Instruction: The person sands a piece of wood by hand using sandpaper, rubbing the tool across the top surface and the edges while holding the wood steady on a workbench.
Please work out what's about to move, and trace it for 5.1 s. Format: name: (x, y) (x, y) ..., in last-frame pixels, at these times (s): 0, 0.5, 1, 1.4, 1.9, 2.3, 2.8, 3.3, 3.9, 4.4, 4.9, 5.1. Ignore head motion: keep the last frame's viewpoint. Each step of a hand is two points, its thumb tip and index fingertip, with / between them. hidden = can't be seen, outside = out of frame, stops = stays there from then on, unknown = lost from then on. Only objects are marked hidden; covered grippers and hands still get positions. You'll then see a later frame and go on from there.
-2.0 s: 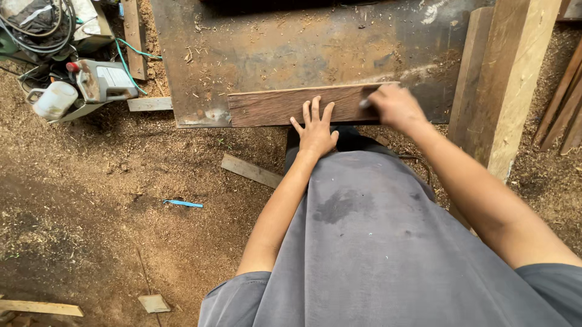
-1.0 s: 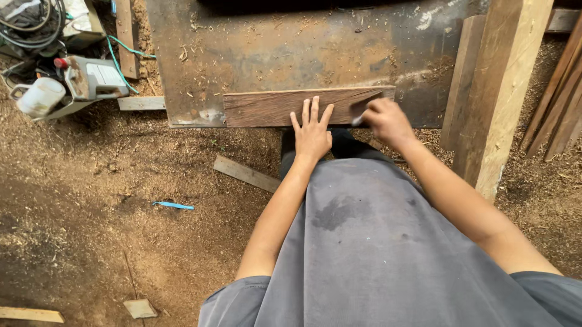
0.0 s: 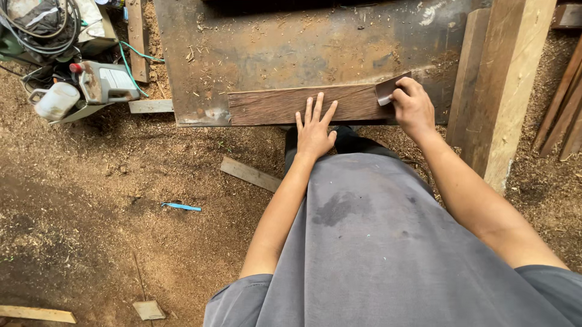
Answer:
short reddish-brown wooden plank: (315, 104) (313, 103) (306, 103) (306, 103) (307, 103) (309, 104) (305, 106) (307, 104) (308, 99) (302, 98) (303, 94) (307, 97)
folded piece of dark sandpaper: (389, 90) (359, 108) (338, 106) (330, 109) (357, 93) (352, 88) (317, 96) (308, 89) (249, 96) (246, 83) (268, 69) (228, 96)
left hand: (333, 134)/(335, 101) (329, 132)/(332, 101) (304, 127)/(305, 105) (290, 133)/(297, 110) (288, 133)/(296, 109) (294, 129)/(297, 104) (265, 126)/(267, 105) (248, 132)/(252, 105) (244, 134)/(232, 103) (246, 133)/(231, 104) (242, 136)/(231, 110) (240, 134)/(229, 111)
right hand: (391, 99)/(388, 99) (369, 113)/(365, 111) (347, 112)/(343, 109) (339, 115)/(336, 112) (359, 103)/(355, 102) (355, 95)/(353, 93) (320, 107)/(319, 104) (308, 102)/(308, 99) (256, 107)/(252, 102) (248, 96)/(248, 93) (262, 78)/(262, 75) (238, 103)/(229, 96)

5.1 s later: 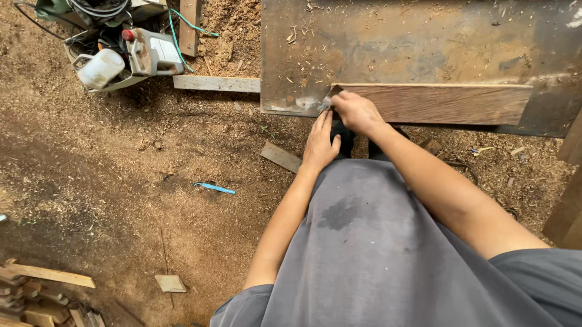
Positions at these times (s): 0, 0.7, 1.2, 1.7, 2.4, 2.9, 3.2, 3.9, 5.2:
folded piece of dark sandpaper: (333, 96) (373, 104) (351, 107) (367, 113) (393, 114) (422, 121) (442, 114) (497, 105) (496, 114)
left hand: (338, 137)/(329, 111) (336, 140)/(340, 107) (335, 136)/(332, 106) (338, 136)/(341, 110) (354, 140)/(369, 111) (385, 140)/(398, 107) (406, 141)/(420, 109) (425, 143)/(442, 106) (424, 140)/(445, 105)
right hand: (343, 104)/(335, 96) (374, 116)/(370, 111) (359, 120)/(355, 117) (375, 126)/(370, 122) (404, 127)/(398, 124) (434, 133)/(428, 128) (461, 124)/(454, 118) (496, 118)/(488, 109) (499, 125)/(488, 122)

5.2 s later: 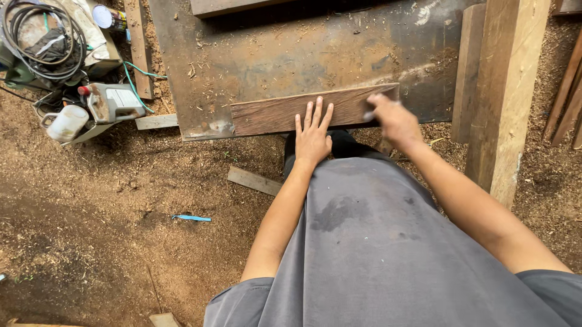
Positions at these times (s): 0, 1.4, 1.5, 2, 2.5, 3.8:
folded piece of dark sandpaper: (376, 104) (336, 110) (336, 106) (358, 75) (343, 90) (348, 92)
right hand: (382, 114)/(371, 113) (343, 123)/(344, 112) (345, 117)/(346, 103) (354, 88)/(357, 89) (347, 92)/(350, 93) (351, 102)/(346, 98)

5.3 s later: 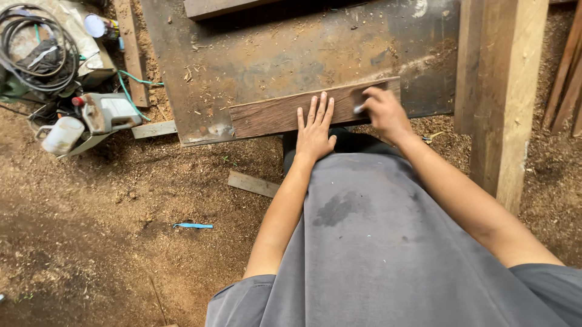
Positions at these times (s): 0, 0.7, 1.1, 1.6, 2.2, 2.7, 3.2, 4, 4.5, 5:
short reddish-brown wooden plank: (315, 108) (320, 109) (320, 113) (311, 111) (311, 112) (307, 109) (307, 110) (307, 109) (305, 109) (304, 103)
folded piece of dark sandpaper: (364, 99) (385, 97) (381, 95) (341, 105) (315, 102) (304, 98) (278, 101) (277, 127) (271, 127) (266, 121)
left hand: (334, 139)/(330, 98) (338, 139)/(338, 99) (337, 137)/(339, 102) (297, 136)/(293, 110) (262, 143)/(268, 118) (250, 144)/(243, 115) (248, 149)/(241, 119) (246, 151)/(240, 118) (245, 143)/(236, 110) (248, 131)/(252, 91)
right hand: (372, 111)/(364, 109) (388, 109)/(384, 107) (378, 109)/(376, 105) (344, 118)/(344, 114) (320, 114)/(320, 112) (303, 109)/(305, 108) (277, 112)/(275, 109) (284, 142)/(278, 124) (276, 140)/(270, 115) (274, 132)/(262, 107)

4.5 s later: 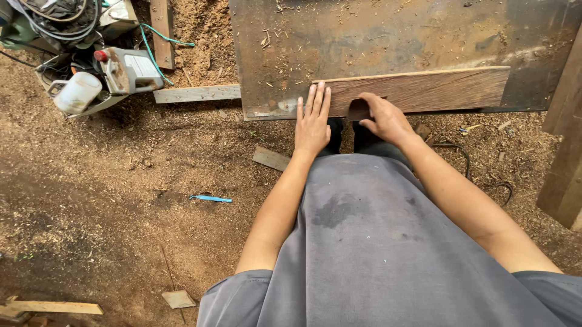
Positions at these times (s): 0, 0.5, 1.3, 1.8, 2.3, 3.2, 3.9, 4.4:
short reddish-brown wooden plank: (410, 92) (412, 84) (423, 69) (430, 64) (425, 67) (412, 73) (409, 70) (407, 73)
folded piece of dark sandpaper: (360, 109) (364, 101) (356, 77) (383, 59) (411, 56) (483, 55) (441, 58) (477, 67)
left hand: (324, 124)/(328, 86) (329, 111)/(343, 66) (336, 83)/(333, 65) (341, 87)/(327, 58) (363, 98)/(352, 56) (379, 90)/(391, 63) (399, 87)/(411, 54) (400, 88)/(405, 66)
right hand: (362, 124)/(362, 96) (369, 115)/(364, 85) (349, 87)/(352, 62) (362, 67)/(363, 53) (385, 63)/(384, 56) (453, 63)/(456, 47) (427, 78)/(426, 54) (458, 80)/(465, 57)

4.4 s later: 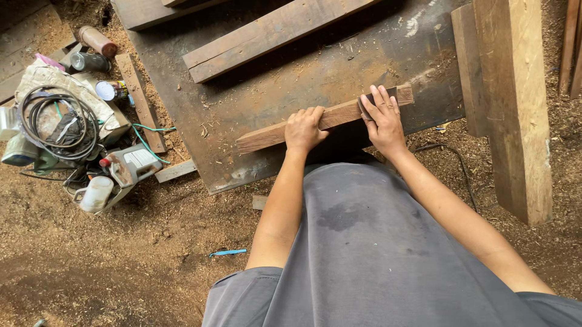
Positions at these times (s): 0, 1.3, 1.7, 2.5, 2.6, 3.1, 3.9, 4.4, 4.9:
short reddish-brown wooden plank: (325, 118) (329, 118) (330, 122) (330, 123) (328, 125) (316, 125) stops
folded piece of dark sandpaper: (376, 102) (368, 106) (354, 116) (342, 118) (342, 120) (322, 122) (255, 148) (252, 148) (291, 132)
left hand: (325, 131)/(320, 114) (328, 126)/(327, 115) (331, 132)/(329, 116) (331, 129)/(328, 116) (329, 134)/(327, 116) (291, 160)/(274, 129) (248, 163)/(240, 142) (239, 160)/(231, 144) (279, 155)/(263, 128)
right hand: (365, 115)/(362, 96) (369, 122)/(361, 89) (359, 131)/(347, 99) (348, 134)/(336, 105) (347, 134)/(334, 106) (328, 136)/(315, 108) (263, 159)/(246, 135) (261, 160)/(242, 137) (297, 146)/(285, 119)

